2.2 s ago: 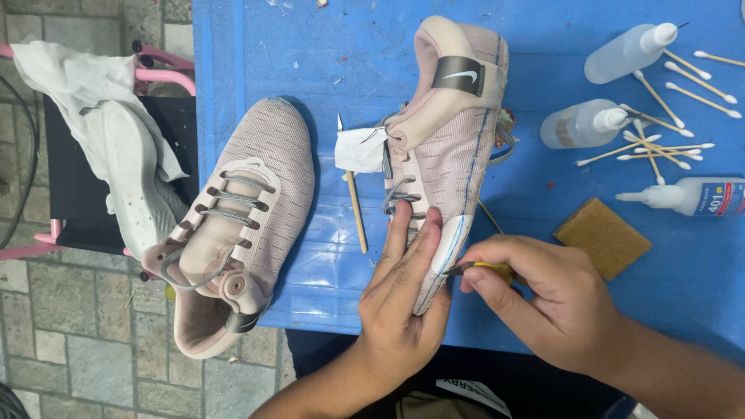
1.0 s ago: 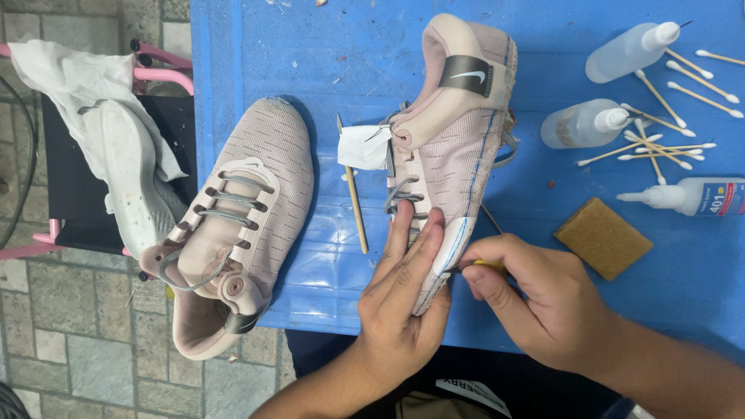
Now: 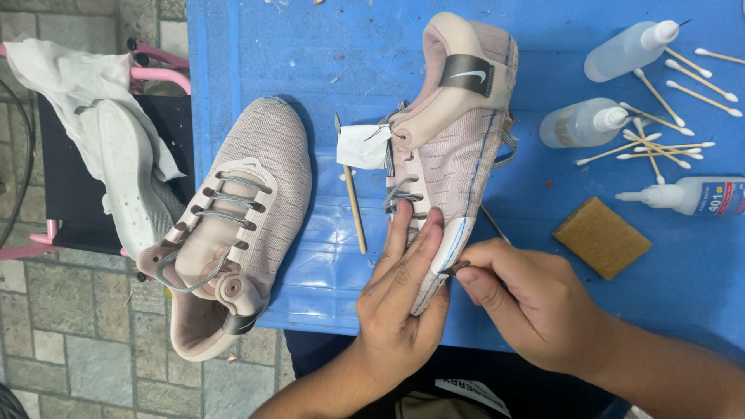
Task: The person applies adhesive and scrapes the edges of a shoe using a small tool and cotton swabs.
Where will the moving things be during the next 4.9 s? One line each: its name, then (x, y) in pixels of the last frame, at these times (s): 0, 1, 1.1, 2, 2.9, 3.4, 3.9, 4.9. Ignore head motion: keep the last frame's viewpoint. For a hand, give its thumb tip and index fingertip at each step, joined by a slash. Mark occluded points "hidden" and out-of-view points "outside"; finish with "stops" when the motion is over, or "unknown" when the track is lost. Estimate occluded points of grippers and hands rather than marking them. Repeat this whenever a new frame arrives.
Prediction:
small blade with yellow grip: (468, 270) (461, 273) (457, 279) (493, 237) (482, 243) (487, 236) (484, 244) (483, 247)
right hand: (462, 279)/(457, 272) (458, 280)/(452, 283) (454, 287)/(450, 293) (504, 235)/(483, 243) (484, 253)/(473, 256) (493, 245)/(483, 249) (488, 253)/(478, 252) (487, 259)/(477, 257)

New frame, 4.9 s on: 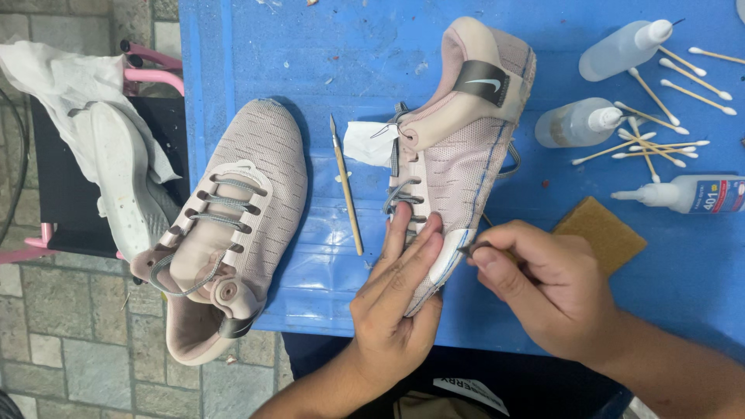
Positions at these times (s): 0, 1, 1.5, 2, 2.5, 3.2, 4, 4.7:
pink sneaker with blue-marked edge and paper tag: (459, 161) (449, 268) (493, 262) (494, 256) (491, 253) (487, 251) (487, 252) (492, 244)
small blade with yellow grip: (481, 248) (502, 295) (519, 332) (505, 321) (515, 295) (513, 283) hidden hidden
left hand: (429, 282)/(439, 235) (360, 333)/(345, 291) (425, 308)/(430, 272) (444, 307)/(446, 281) (438, 312)/(443, 282) (440, 309)/(446, 280) (445, 296)/(447, 259) (397, 310)/(411, 279)
right hand: (484, 260)/(474, 259) (538, 309)/(556, 302) (502, 347)/(503, 305) (483, 334)/(474, 292) (482, 327)/(468, 293) (476, 332)/(456, 292) (481, 311)/(480, 251) (454, 294)/(449, 259)

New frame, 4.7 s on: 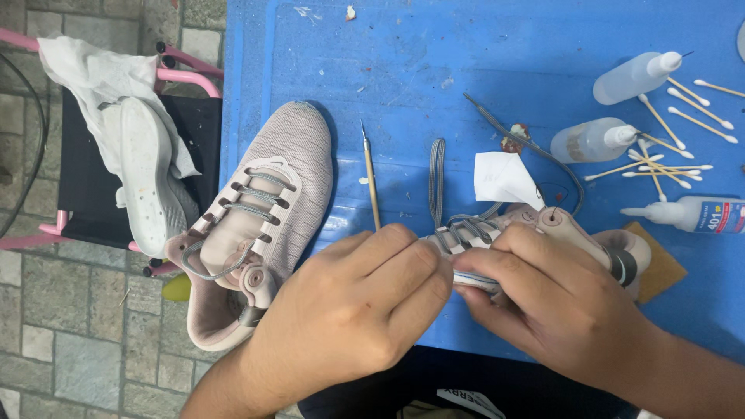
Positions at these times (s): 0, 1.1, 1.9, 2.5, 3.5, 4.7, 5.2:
pink sneaker with blue-marked edge and paper tag: (506, 242) (505, 242) (488, 252) (418, 187) (478, 145) (476, 136) (477, 121)
left hand: (419, 299)/(435, 269) (461, 296)/(463, 243) (444, 305)/(436, 269) (346, 291)/(250, 276) (481, 263)/(470, 216) (457, 264)/(461, 193) (458, 214)/(497, 212)
right hand: (465, 293)/(465, 257) (463, 299)/(470, 254) (476, 319)/(488, 280) (507, 278)/(528, 254) (497, 247)/(491, 247) (509, 261)/(493, 234) (523, 255)/(526, 239)

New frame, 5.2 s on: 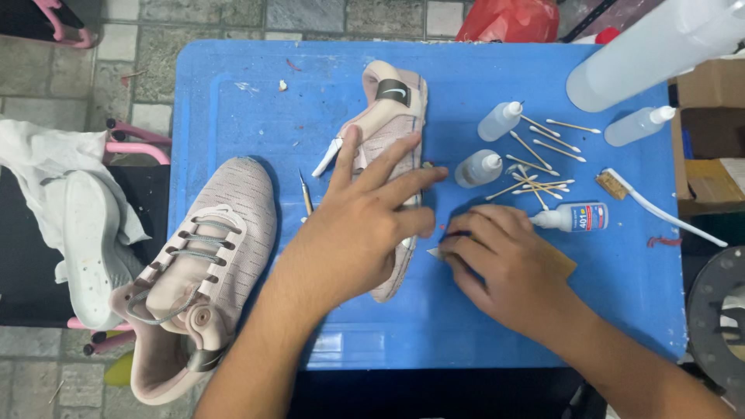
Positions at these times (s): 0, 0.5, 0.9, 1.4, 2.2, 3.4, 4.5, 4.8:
pink sneaker with blue-marked edge and paper tag: (390, 163) (403, 154) stops
small blade with yellow grip: (446, 254) (463, 244) stops
small needle-tip bottle with stained label: (478, 169) (478, 169) (496, 215) (473, 208) (427, 191) (422, 229) (422, 233) (417, 206)
wooden cotton swab: (530, 149) (530, 149) (530, 149) (530, 149) (530, 149) (503, 232) (508, 227) (518, 221)
left hand: (394, 238)/(423, 232) (396, 240)/(434, 217) (415, 249)/(447, 221) (484, 251)/(482, 184) (434, 216)/(419, 153) (418, 258)/(434, 207) (426, 259)/(437, 209) (432, 234)/(416, 188)
right hand: (457, 268)/(453, 253) (481, 192)/(504, 158) (492, 237)/(504, 192) (511, 235)/(522, 177) (544, 157)/(550, 141) (506, 232)/(516, 221) (508, 229)/(523, 220) (521, 218)/(525, 211)

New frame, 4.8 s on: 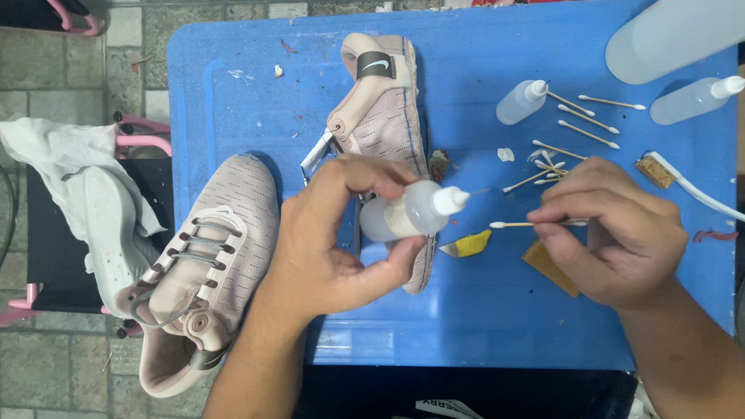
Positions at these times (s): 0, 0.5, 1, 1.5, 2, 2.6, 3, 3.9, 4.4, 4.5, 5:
small needle-tip bottle with stained label: (407, 213) (480, 130) (469, 120) (468, 127) stops
wooden cotton swab: (533, 223) (533, 215) (521, 230) (486, 259) (465, 252) (461, 253) (459, 265) (457, 256) stops
left hand: (428, 242)/(408, 192) (481, 154)/(494, 100) (467, 152)/(471, 72) (413, 265)/(457, 207) (421, 255)/(464, 217) (425, 249)/(455, 223) (422, 245)/(456, 224) (421, 241)/(449, 225) stops
right hand: (537, 219)/(541, 212) (533, 217)/(526, 210) (532, 234)/(521, 228) (491, 263)/(485, 250) (472, 258)/(472, 244) (464, 261)/(467, 247) (462, 267)/(460, 257) stops

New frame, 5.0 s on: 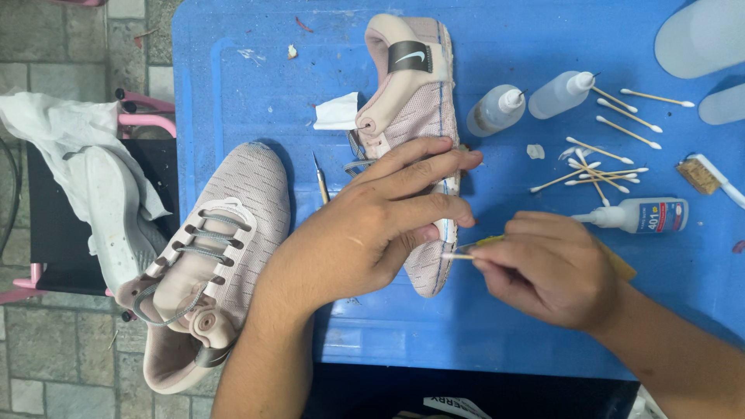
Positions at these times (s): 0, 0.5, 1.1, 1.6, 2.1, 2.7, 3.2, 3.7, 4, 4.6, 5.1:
small blade with yellow grip: (484, 243) (484, 243) (484, 243) (484, 243) (473, 257) (460, 275) (456, 282) (465, 259) (460, 270) (451, 289) (456, 277)
wooden cotton swab: (476, 257) (471, 273) (471, 275) (497, 208) stops
right hand: (474, 258)/(476, 249) (471, 272)/(476, 263) (473, 276)/(479, 269) (511, 240)/(507, 209) (510, 257)/(505, 243) (467, 275)/(465, 258) (465, 282)/(463, 266) (474, 263)/(475, 248) (465, 271)/(466, 254) (464, 289)/(462, 274) (464, 278)/(465, 264)

